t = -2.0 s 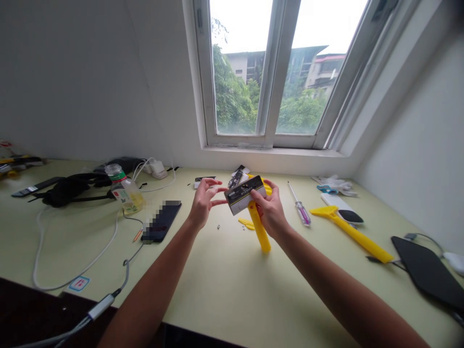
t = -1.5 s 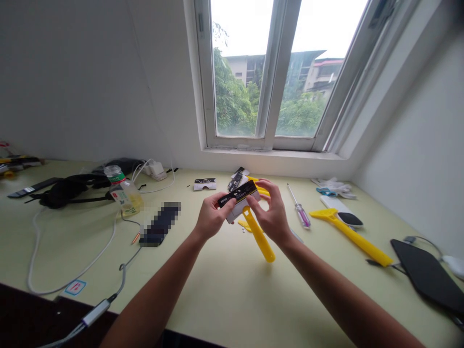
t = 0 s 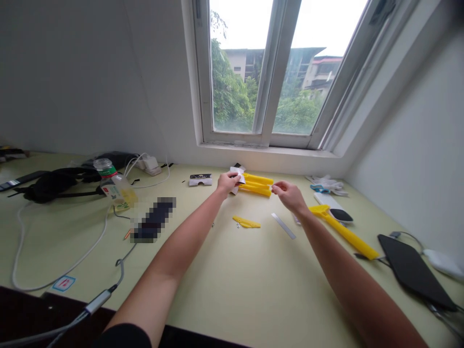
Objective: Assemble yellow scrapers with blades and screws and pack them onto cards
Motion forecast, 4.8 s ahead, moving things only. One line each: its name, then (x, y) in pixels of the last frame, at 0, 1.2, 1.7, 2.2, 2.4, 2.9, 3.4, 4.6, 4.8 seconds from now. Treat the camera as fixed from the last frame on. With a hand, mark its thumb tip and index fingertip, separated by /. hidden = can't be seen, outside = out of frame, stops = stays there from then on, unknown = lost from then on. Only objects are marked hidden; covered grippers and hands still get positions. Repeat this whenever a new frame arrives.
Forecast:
yellow scraper handle: (344, 231) (341, 230) (312, 208) (260, 217) (247, 221) (232, 222) (233, 226) (248, 250) (246, 254)
steel scraper blade: (283, 225) (283, 225) (283, 225) (284, 225) (284, 225) (284, 225) (282, 225) (266, 218) (265, 222)
left hand: (241, 176)/(240, 173) (225, 175)/(226, 175) (217, 289)/(232, 250) (238, 267)/(258, 227) (254, 223)/(253, 211) (235, 222)/(238, 214) (238, 227)/(242, 218) (251, 262)/(262, 249) (252, 261)/(259, 250)
right hand: (274, 186)/(272, 187) (330, 221)/(330, 213) (304, 200)/(300, 191) (260, 207)/(265, 198) (242, 211)/(246, 207) (279, 224)/(285, 225) (279, 227)/(281, 226) (260, 217)/(261, 219) (258, 223)/(260, 225)

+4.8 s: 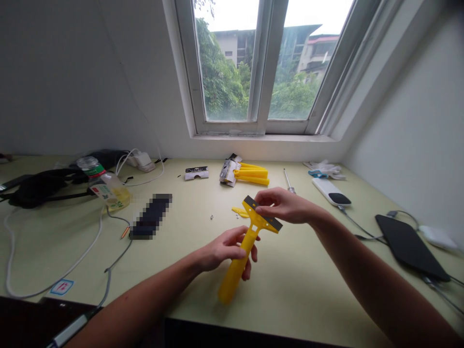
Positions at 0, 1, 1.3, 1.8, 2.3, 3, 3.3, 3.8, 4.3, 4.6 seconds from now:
yellow scraper handle: (243, 251) (214, 241) (216, 243) (217, 248) (216, 251) stops
steel scraper blade: (263, 213) (227, 206) (231, 209) (235, 213) (237, 216) (237, 216) (237, 216) (238, 218) (239, 218) (244, 225)
yellow clamp plate: (241, 213) (243, 216) (250, 210) (264, 198) (254, 208) (246, 205) (245, 208) (243, 209) (244, 213) (236, 220)
left hand: (251, 253)/(259, 241) (226, 210)/(225, 213) (229, 213)/(230, 216) (233, 212)/(233, 220) (235, 214)/(236, 228) (236, 215)/(239, 232) (236, 215)/(239, 234) (238, 218)/(240, 235) (237, 221)/(238, 232) (234, 222)/(231, 231)
right hand: (256, 214)/(258, 215) (247, 217)/(245, 214) (255, 216)/(258, 217) (266, 193)/(257, 196) (251, 208)/(244, 198) (249, 204)/(242, 199) (248, 207)/(243, 209) (245, 209)/(239, 202) (243, 211)/(241, 208) (237, 216)/(237, 216)

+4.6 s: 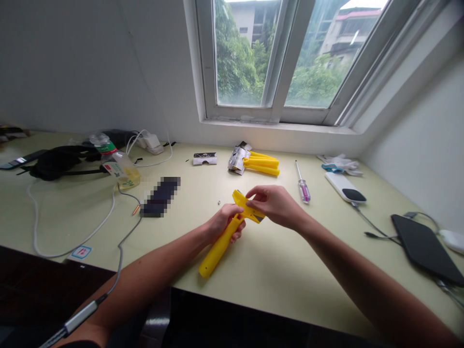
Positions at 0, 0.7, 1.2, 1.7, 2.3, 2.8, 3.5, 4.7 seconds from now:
yellow scraper handle: (225, 236) (226, 237) (224, 239) (224, 239) (226, 240) (225, 242) (225, 240) (214, 212)
steel scraper blade: (253, 212) (242, 194) (243, 196) (243, 196) (250, 203) (247, 200) (250, 200) (222, 173)
yellow clamp plate: (248, 206) (245, 204) (247, 205) (247, 206) (250, 209) (247, 209) (248, 206) (221, 179)
left hand: (243, 208)/(239, 217) (244, 197)/(241, 217) (243, 197)/(242, 215) (245, 199)/(244, 215) (249, 203)/(248, 219) (247, 202)/(246, 217) (253, 209)/(247, 220) (223, 179)/(223, 188)
right hand: (247, 202)/(246, 202) (247, 199)/(250, 200) (248, 207)/(250, 210) (245, 206)/(252, 207) (250, 201)/(254, 210) (247, 211)/(251, 213) (251, 203)/(255, 208) (245, 203)/(248, 204)

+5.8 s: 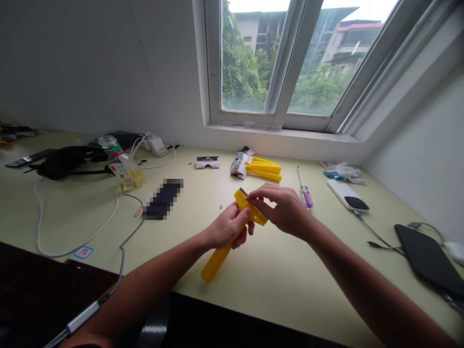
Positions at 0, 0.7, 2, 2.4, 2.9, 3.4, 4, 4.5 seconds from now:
yellow scraper handle: (226, 244) (227, 246) (220, 195) (204, 189) (204, 205) (214, 211) (218, 218) (219, 216)
steel scraper blade: (249, 198) (261, 215) (237, 176) (220, 165) (219, 168) (231, 172) (235, 177) (230, 178)
yellow clamp plate: (250, 208) (256, 217) (234, 180) (217, 170) (216, 175) (229, 179) (234, 184) (229, 184)
small screw: hidden hidden hidden hidden (223, 205) (242, 183) (243, 188) (239, 186)
left hand: (252, 207)/(250, 217) (258, 216)/(256, 227) (228, 193)/(234, 181) (216, 179)/(218, 168) (222, 181)/(220, 173) (230, 185)/(232, 181) (237, 196)/(235, 185) (232, 194)/(228, 186)
right hand: (253, 202)/(248, 203) (247, 210)/(242, 199) (249, 192)/(245, 194) (223, 206)/(218, 207) (226, 204)/(225, 206) (247, 186)/(243, 185) (244, 187)/(244, 184) (295, 191)/(304, 181)

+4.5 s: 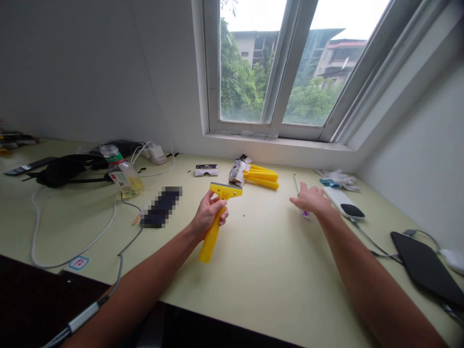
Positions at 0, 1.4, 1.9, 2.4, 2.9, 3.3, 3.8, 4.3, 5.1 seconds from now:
steel scraper blade: (226, 186) (226, 187) (226, 188) (224, 187) (220, 184) (216, 184) stops
yellow clamp plate: (225, 191) (225, 193) (224, 192) (223, 192) (219, 190) (215, 190) stops
screwdriver with clear purple handle: (301, 197) (297, 189) (298, 191) (295, 188) (286, 189) (279, 189) (280, 184) (276, 180) (277, 178)
small screw: (236, 193) (235, 194) (235, 194) (233, 193) (229, 190) (225, 190) stops
left hand: (229, 201)/(225, 193) (230, 203)/(224, 194) (229, 202)/(222, 195) (229, 202)/(222, 194) (226, 199)/(219, 192) (223, 198)/(217, 192) stops
right hand: (291, 197)/(299, 188) (304, 190)/(309, 187) (307, 191)/(314, 187) (302, 187)/(309, 183) unknown

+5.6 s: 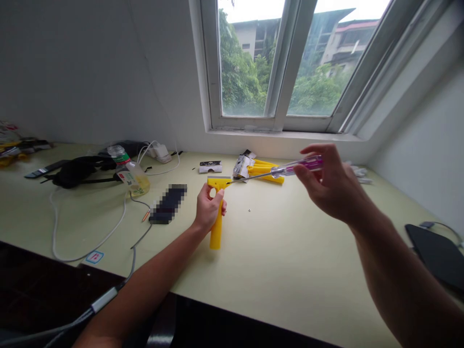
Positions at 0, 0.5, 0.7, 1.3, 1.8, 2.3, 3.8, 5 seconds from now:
yellow scraper handle: (217, 216) (217, 215) (217, 217) (215, 212) (214, 212) (216, 213) (221, 214) (225, 203)
steel scraper blade: (219, 177) (220, 176) (219, 178) (214, 173) (211, 177) (215, 177) (239, 181) (240, 189)
yellow clamp plate: (219, 183) (220, 182) (219, 184) (214, 180) (211, 182) (215, 182) (237, 187) (237, 193)
screwdriver with clear purple handle: (281, 170) (281, 171) (282, 175) (276, 172) (298, 158) (311, 191) stops
left hand: (226, 189)/(220, 187) (227, 189)/(219, 190) (226, 189)/(219, 190) (224, 187)/(215, 187) (220, 186)/(212, 184) (223, 188)/(215, 187) (237, 197)/(226, 193) (232, 201)/(236, 195)
right hand: (294, 173)/(297, 152) (294, 168)/(297, 156) (296, 165)/(296, 160) (291, 173)/(290, 160) (318, 161)/(314, 150) (313, 194)/(313, 189) (255, 192)/(257, 189) (249, 191)/(242, 197)

